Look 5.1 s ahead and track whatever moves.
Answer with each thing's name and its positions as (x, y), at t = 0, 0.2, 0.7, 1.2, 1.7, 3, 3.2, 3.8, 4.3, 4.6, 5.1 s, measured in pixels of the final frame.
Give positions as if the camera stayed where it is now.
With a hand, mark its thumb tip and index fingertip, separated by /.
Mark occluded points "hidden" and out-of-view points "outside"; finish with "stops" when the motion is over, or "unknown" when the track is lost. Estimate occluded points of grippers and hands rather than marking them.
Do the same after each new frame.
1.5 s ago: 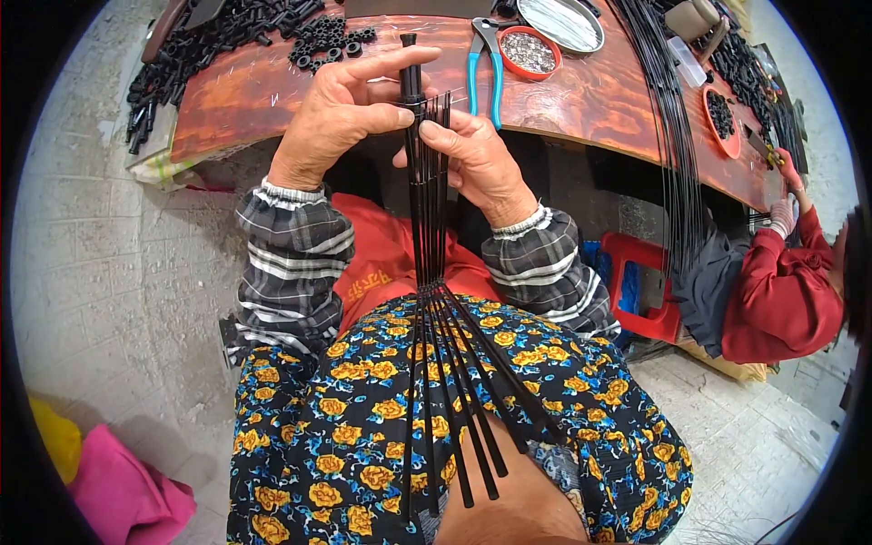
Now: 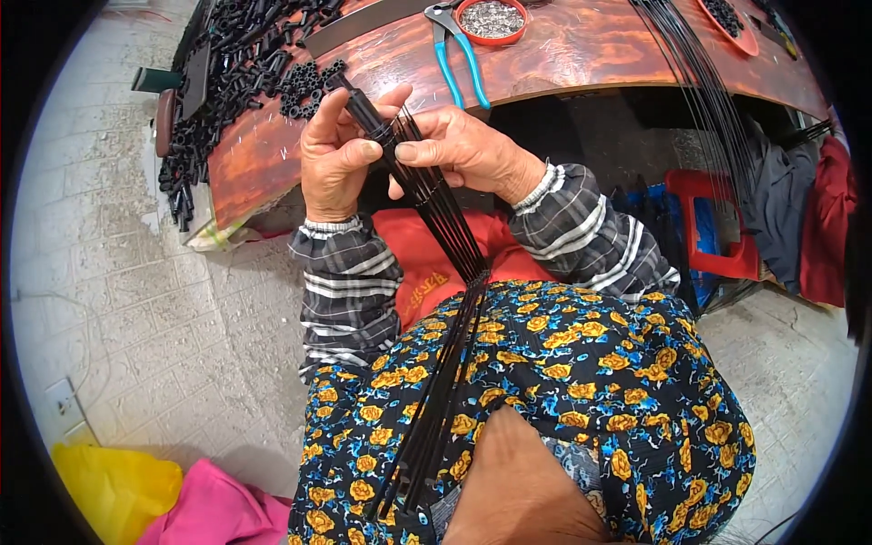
black umbrella rib frame: (433, 202) (439, 191) (416, 155) (392, 181) (386, 180) (389, 183) stops
left hand: (376, 157)/(341, 88) (346, 117)/(311, 85) (354, 117)/(334, 108) (342, 121)/(324, 109) (330, 130)/(317, 115) (341, 106)/(339, 100) (320, 110)/(322, 102) (333, 103)/(333, 92) (334, 110)/(330, 98) (331, 114)/(330, 98) (325, 124)/(328, 104)
right hand: (399, 149)/(384, 157) (407, 135)/(390, 138) (385, 109)/(370, 106) (361, 148)/(364, 132) (366, 153)/(396, 159) (357, 137)/(379, 148) (360, 134)/(369, 146) (365, 126)/(381, 142) (366, 127)/(375, 139) (368, 134)/(376, 141) (369, 134)/(374, 137)

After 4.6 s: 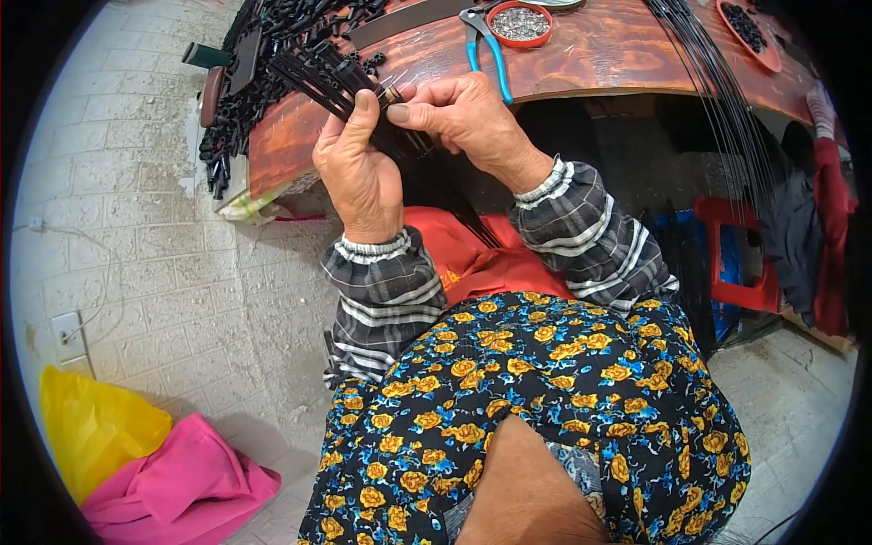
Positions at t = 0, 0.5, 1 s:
black umbrella rib frame: (413, 158) (415, 161) (399, 172)
left hand: (363, 93)/(364, 79) (357, 101)/(361, 85) (334, 111)/(349, 98)
right hand: (394, 112)/(402, 122) (395, 113)/(401, 119) (369, 140)/(384, 141)

